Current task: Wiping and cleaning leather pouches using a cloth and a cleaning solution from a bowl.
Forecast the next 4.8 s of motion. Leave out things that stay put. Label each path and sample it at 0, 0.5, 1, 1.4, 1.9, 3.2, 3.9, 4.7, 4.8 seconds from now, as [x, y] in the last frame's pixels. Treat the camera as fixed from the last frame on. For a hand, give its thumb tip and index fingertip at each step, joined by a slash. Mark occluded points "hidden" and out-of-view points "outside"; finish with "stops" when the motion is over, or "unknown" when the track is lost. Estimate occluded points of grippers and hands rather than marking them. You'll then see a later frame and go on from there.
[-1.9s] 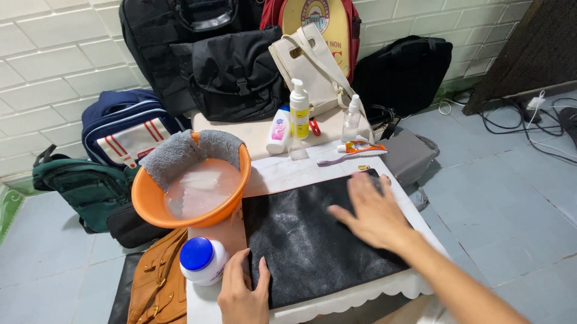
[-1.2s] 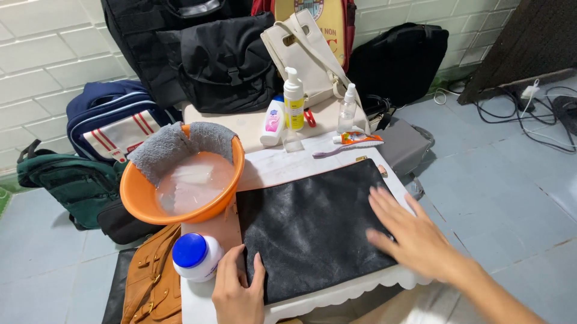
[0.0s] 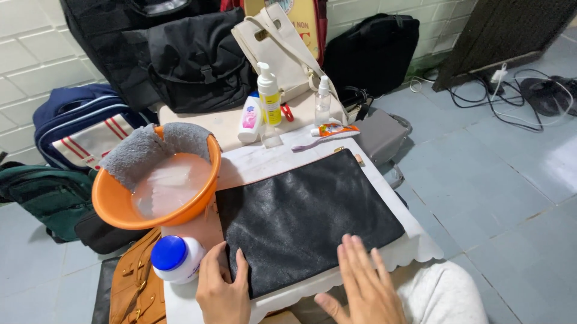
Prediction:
right hand: [325, 298]/[340, 251] [292, 305]/[298, 263] [327, 277]/[332, 241] [266, 302]/[273, 252] [253, 320]/[268, 258] [371, 268]/[374, 228] [384, 261]/[384, 228] [271, 319]/[280, 277] [348, 279]/[348, 249]

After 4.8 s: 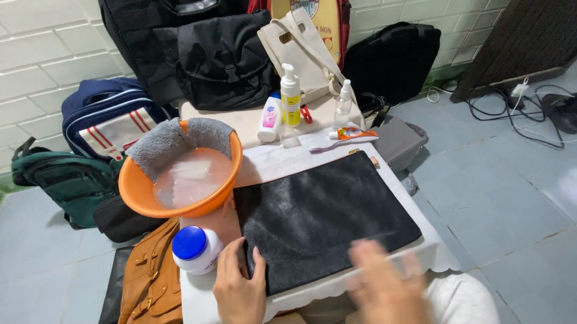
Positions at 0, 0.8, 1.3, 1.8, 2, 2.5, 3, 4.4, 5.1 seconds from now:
left hand: [254, 256]/[241, 242] [254, 258]/[241, 243] [253, 261]/[240, 246] [250, 260]/[239, 246] [251, 259]/[240, 245] [254, 258]/[240, 245] [256, 259]/[240, 244] [235, 260]/[215, 239] [235, 260]/[221, 238]
right hand: [360, 281]/[361, 251] [264, 309]/[280, 263] [282, 296]/[283, 260] [319, 244]/[318, 223] [311, 209]/[338, 184] [324, 179]/[355, 159] [335, 181]/[365, 158] [315, 301]/[306, 273] [369, 234]/[386, 205]

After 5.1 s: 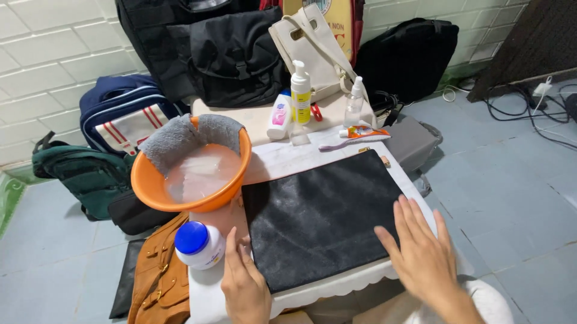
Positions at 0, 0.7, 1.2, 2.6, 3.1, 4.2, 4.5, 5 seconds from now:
left hand: [245, 254]/[231, 232] [252, 255]/[242, 230] [258, 253]/[245, 236] [251, 259]/[249, 238] [247, 258]/[243, 238] stops
right hand: [381, 234]/[398, 205] [396, 266]/[405, 236] [278, 318]/[276, 284] [275, 212]/[284, 187] [321, 316]/[309, 289] [393, 236]/[419, 211] [266, 296]/[281, 251] [290, 209]/[304, 193]

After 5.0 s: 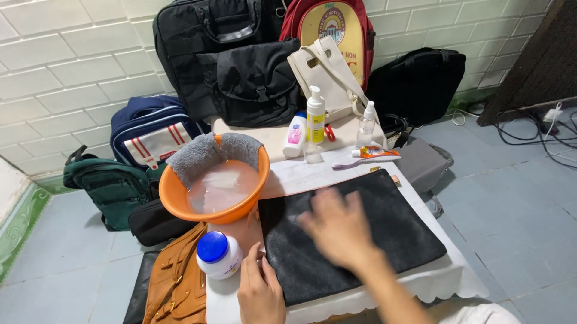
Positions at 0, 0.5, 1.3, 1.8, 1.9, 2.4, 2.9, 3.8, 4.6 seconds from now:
right hand: [303, 219]/[317, 204] [361, 195]/[375, 177] [397, 275]/[398, 243] [409, 271]/[418, 248] [392, 250]/[409, 225] [327, 212]/[349, 187] [273, 275]/[270, 246] [329, 219]/[337, 206] [285, 313]/[286, 274]

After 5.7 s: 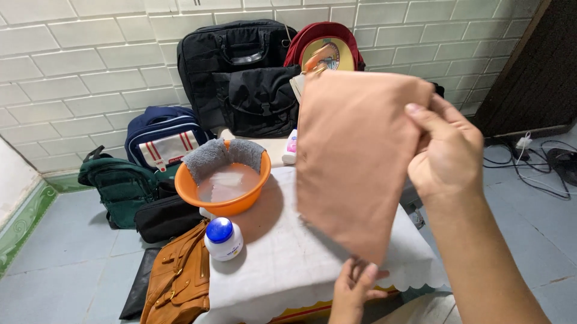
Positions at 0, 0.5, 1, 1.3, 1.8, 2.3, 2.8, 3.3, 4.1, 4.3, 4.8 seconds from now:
black and pink leather pouch: [356, 157] [355, 223] [344, 226] stops
white cream jar: [225, 241] [225, 241] [225, 241] [225, 241] [225, 241] [225, 241] [225, 241] [225, 241] [212, 273] [212, 276] [226, 279]
blue jar lid: [219, 229] [219, 229] [219, 229] [219, 229] [219, 229] [219, 229] [219, 229] [219, 229] [252, 222] [251, 246] [253, 251]
left hand: [372, 267]/[365, 254] [303, 251]/[309, 258] [301, 269]/[284, 248] [294, 270]/[283, 253] [294, 272]/[285, 251] [293, 272]/[285, 252] [295, 273]/[287, 254] [253, 263]/[219, 250] [237, 289]/[209, 247] [234, 294]/[206, 248] [241, 297]/[217, 252]
right hand: [419, 112]/[419, 92] [433, 213]/[434, 195] [337, 267]/[349, 238] [370, 277]/[380, 244] [303, 297]/[307, 265] [300, 244]/[309, 226] [303, 219]/[308, 204] [276, 230]/[271, 221] [241, 229]/[242, 212] [245, 256]/[249, 234] [255, 300]/[239, 275]

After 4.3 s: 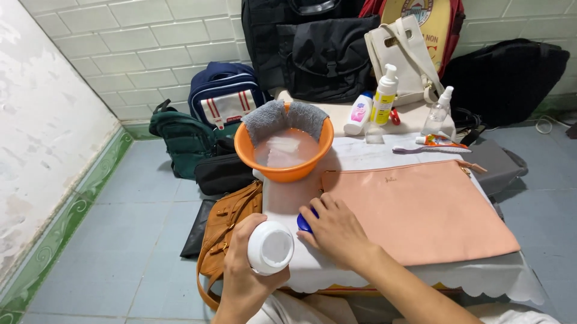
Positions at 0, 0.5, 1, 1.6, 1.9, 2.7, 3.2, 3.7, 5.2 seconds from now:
white cream jar: [270, 248] [282, 253] [288, 255] [274, 255] [265, 262] [303, 297] [296, 245] [324, 264] [299, 207]
blue jar lid: [307, 221] [311, 228] [311, 228] [311, 228] [311, 228] [310, 261] hidden hidden [296, 194]
left hand: [289, 269]/[265, 219] [295, 272]/[275, 224] [300, 274]/[282, 227] [292, 276]/[266, 230] [287, 279]/[256, 237] [309, 304]/[301, 270] [319, 255]/[296, 228] [351, 284]/[330, 237] [305, 245]/[280, 226]
right hand: [300, 230]/[305, 208] [314, 282]/[297, 252] [320, 278]/[299, 272] [422, 248]/[417, 219] [342, 240]/[333, 216] [305, 280]/[280, 249] [305, 225]/[319, 190] [328, 237]/[318, 200] [367, 267]/[369, 235]

